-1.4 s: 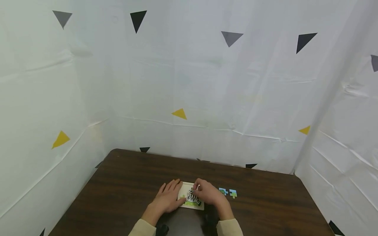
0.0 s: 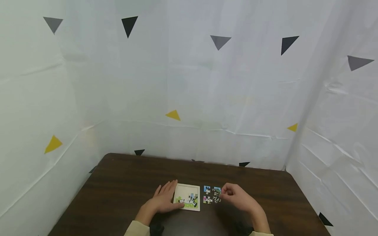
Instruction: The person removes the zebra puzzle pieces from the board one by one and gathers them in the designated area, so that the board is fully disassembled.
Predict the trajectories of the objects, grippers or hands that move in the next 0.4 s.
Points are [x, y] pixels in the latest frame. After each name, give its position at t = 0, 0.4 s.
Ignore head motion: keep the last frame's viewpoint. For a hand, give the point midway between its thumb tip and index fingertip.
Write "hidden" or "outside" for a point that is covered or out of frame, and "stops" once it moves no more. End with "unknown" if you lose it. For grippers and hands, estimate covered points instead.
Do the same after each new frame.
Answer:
black and white striped puzzle piece: [217, 197] [227, 204]
right hand: [220, 192] [230, 198]

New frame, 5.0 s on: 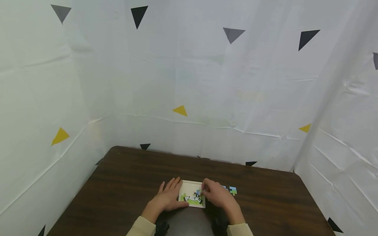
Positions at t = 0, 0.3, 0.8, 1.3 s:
right hand: [202, 188] [203, 189] [203, 189] [210, 191]

